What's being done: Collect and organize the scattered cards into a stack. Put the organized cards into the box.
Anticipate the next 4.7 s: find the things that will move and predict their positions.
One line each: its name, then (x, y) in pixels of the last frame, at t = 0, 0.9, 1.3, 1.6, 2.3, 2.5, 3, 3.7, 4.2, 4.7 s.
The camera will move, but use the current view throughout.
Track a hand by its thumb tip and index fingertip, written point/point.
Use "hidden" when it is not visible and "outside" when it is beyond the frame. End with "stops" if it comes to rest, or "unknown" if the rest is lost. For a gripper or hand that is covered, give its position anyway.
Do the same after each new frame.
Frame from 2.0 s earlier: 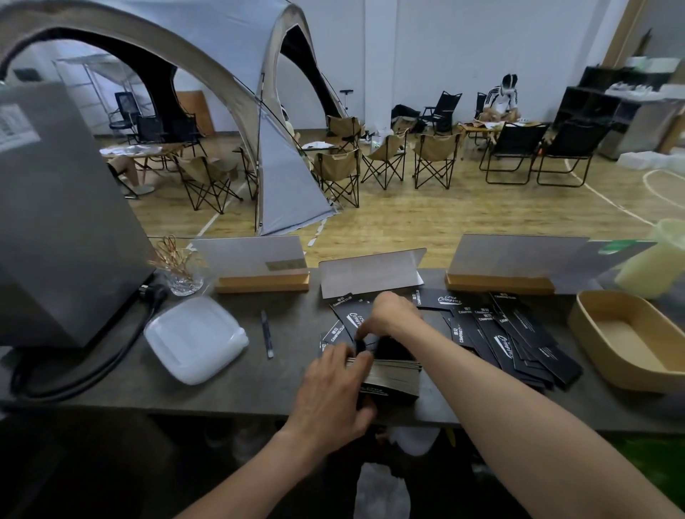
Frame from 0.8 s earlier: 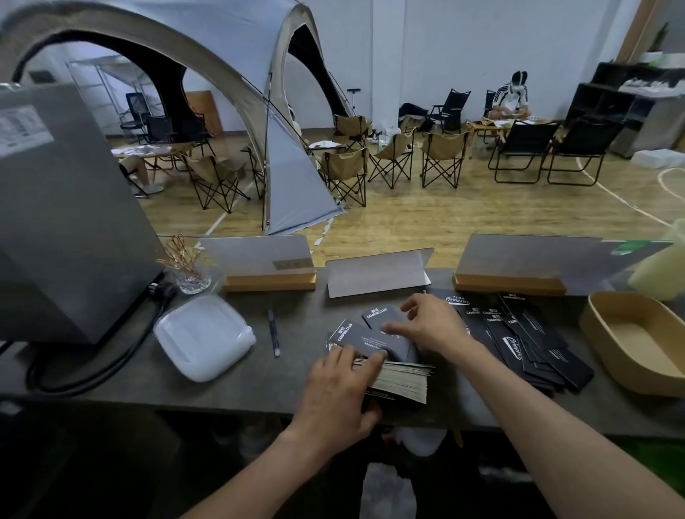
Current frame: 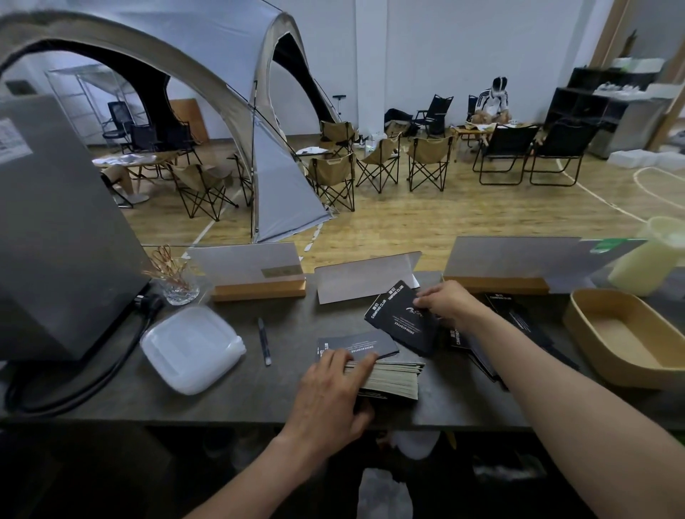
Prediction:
thick stack of black cards: (382, 381) (382, 382) (376, 388) (376, 389) (380, 365) (381, 365) (381, 358) (404, 350) (423, 348) (427, 354)
small bunch of black cards: (402, 318) (385, 326) (385, 325) (366, 345) (388, 330) hidden hidden hidden hidden hidden
black card with white text: (359, 346) (359, 346) (359, 346) (338, 345) hidden hidden hidden hidden hidden hidden
black card with white text: hidden hidden hidden hidden hidden hidden hidden hidden (528, 326) (517, 317)
left hand: (370, 408)/(374, 352) (368, 413)/(363, 365) (364, 421)/(355, 374) (362, 420)/(356, 375) (378, 386)/(358, 316) (380, 386)/(366, 321) (379, 375)/(373, 321) (394, 374)/(396, 320) (412, 374)/(418, 320) (413, 369)/(417, 334)
right hand: (411, 304)/(416, 302) (390, 354)/(390, 320) (395, 351)/(385, 312) (374, 362)/(357, 343) (397, 316)/(390, 318) (388, 338)/(379, 342) (385, 345)/(395, 323) (421, 370)/(424, 318) (435, 368)/(440, 319) (500, 335)/(523, 336)

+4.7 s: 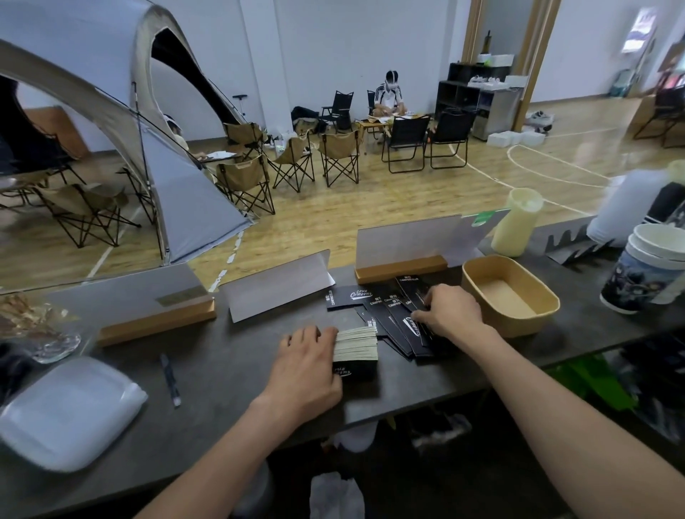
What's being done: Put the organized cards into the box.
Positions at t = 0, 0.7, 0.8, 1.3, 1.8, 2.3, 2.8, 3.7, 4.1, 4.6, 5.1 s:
thick stack of black cards: (345, 351) (340, 359) stops
black card with white text: (420, 296) (377, 288) (344, 320) hidden hidden hidden hidden hidden hidden hidden hidden
small bunch of black cards: hidden hidden hidden hidden (405, 315) (355, 321) (358, 331) (344, 333) (341, 333) hidden hidden
black card with white logo: hidden hidden hidden hidden hidden hidden hidden hidden hidden (381, 313) (411, 277)
left hand: (333, 369)/(333, 333) (328, 381)/(329, 343) (327, 380)/(322, 313) (329, 384)/(334, 326) (321, 384)/(332, 338) (322, 380)/(308, 307) (322, 380)/(323, 324) (323, 382)/(321, 314) stops
right hand: (411, 316)/(430, 312) (390, 295)/(389, 293) (366, 318)/(362, 319) (364, 296)/(359, 311) (400, 328)/(422, 320) (360, 313)/(361, 325) (371, 288)/(369, 309) (366, 339)/(358, 328) (365, 335)/(358, 329) (387, 310)/(390, 318) (441, 265)/(441, 255)

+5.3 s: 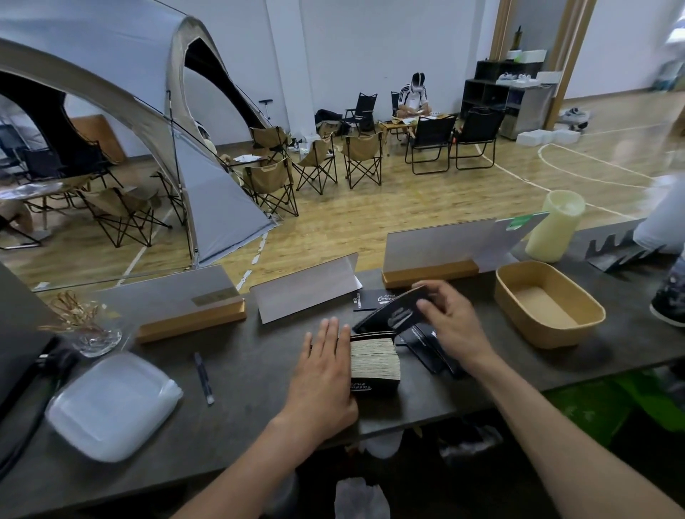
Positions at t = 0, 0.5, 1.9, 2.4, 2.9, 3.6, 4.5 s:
black card with white logo: (447, 340) (447, 340) (416, 317) hidden hidden hidden hidden
black card with white text: hidden hidden (420, 347) (404, 328) (378, 321) hidden hidden
black card with white logo: hidden hidden hidden hidden hidden (405, 333) (422, 328)
left hand: (349, 385)/(345, 317) (351, 388)/(348, 319) (352, 384)/(347, 318) (354, 386)/(354, 325) (355, 384)/(343, 312) (347, 392)/(353, 355) (350, 389)/(351, 351)
right hand: (421, 305)/(414, 291) (377, 336)/(377, 320) (431, 318)/(426, 303) (403, 311)/(395, 307) (400, 319)/(390, 311) (419, 361)/(427, 340) (445, 341)/(441, 313)

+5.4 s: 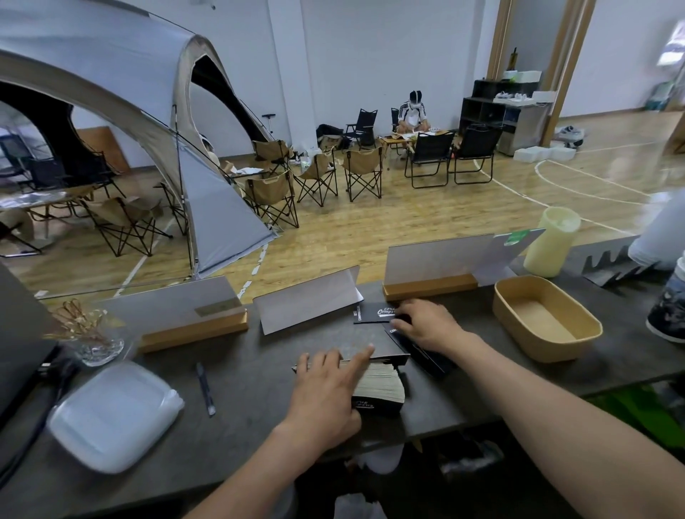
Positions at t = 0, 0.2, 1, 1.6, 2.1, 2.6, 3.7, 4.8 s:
thick stack of black cards: (368, 386) (368, 386) (365, 380) (366, 378) (359, 376) (359, 375) (358, 356) (351, 355)
black card with white logo: (381, 312) (375, 328) hidden hidden hidden hidden hidden hidden
small bunch of black cards: (425, 354) (425, 354) (425, 354) (415, 336) (378, 326) (372, 344) hidden hidden
left hand: (349, 405)/(369, 341) (350, 406)/(362, 341) (351, 404)/(353, 344) (348, 402)/(353, 340) (348, 402)/(337, 322) (346, 402)/(349, 335) (345, 384)/(343, 317) (335, 383)/(307, 329)
right hand: (391, 322)/(397, 319) (384, 334)/(396, 329) (376, 361)/(366, 347) (426, 357)/(441, 335) (408, 323)/(405, 318) (398, 327)/(386, 325) (372, 331)/(375, 315) (368, 325)/(380, 310)

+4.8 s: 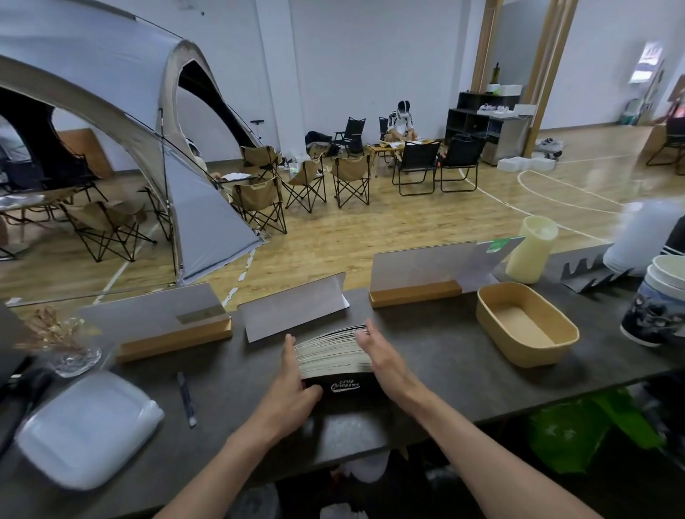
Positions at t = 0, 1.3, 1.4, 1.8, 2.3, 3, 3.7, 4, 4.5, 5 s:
thick stack of black cards: (336, 362) (342, 358) (341, 358) (348, 360) (346, 363) (344, 357) (330, 323) (313, 290) (310, 308) (323, 333)
tan paper box: (527, 323) (527, 323) (527, 323) (527, 323) (527, 323) (527, 323) (455, 321) (319, 369) (317, 376) (327, 374)
left hand: (320, 391)/(292, 336) (334, 380)/(318, 327) (334, 379)/(318, 327) (333, 383)/(318, 328) (330, 388)/(318, 332) (332, 381)/(323, 332) (322, 341)/(316, 297) (304, 309)/(299, 259) (299, 327)/(295, 280) (314, 350)/(310, 307)
right hand: (352, 331)/(365, 316) (356, 386)/(358, 318) (355, 386)/(357, 319) (372, 400)/(376, 327) (350, 417)/(368, 331) (355, 381)/(347, 330) (449, 353)/(433, 332) (341, 389)/(317, 388) (328, 365)/(328, 349) (336, 341)/(317, 301)

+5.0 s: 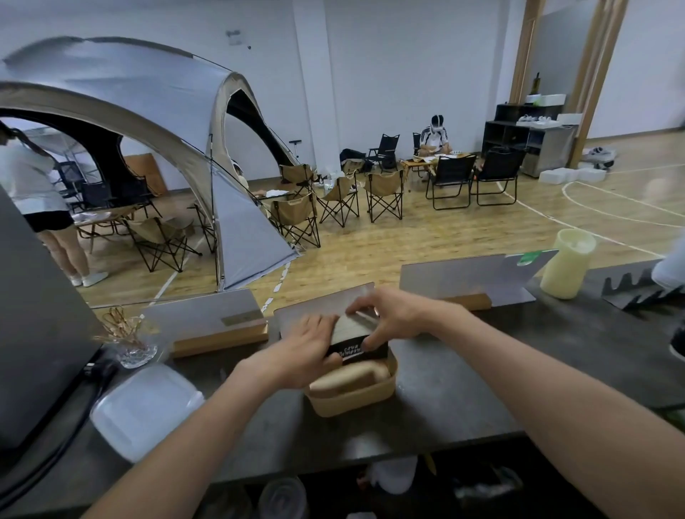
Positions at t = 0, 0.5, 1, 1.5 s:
thick stack of black cards: (351, 337) (355, 362) (359, 364) (354, 359)
left hand: (342, 353)/(339, 313) (344, 378)/(349, 331) (347, 348)/(335, 319) (351, 348)/(337, 321)
right hand: (362, 344)/(347, 307) (369, 377)/(360, 332) (353, 324)/(358, 299) (355, 336)/(359, 314)

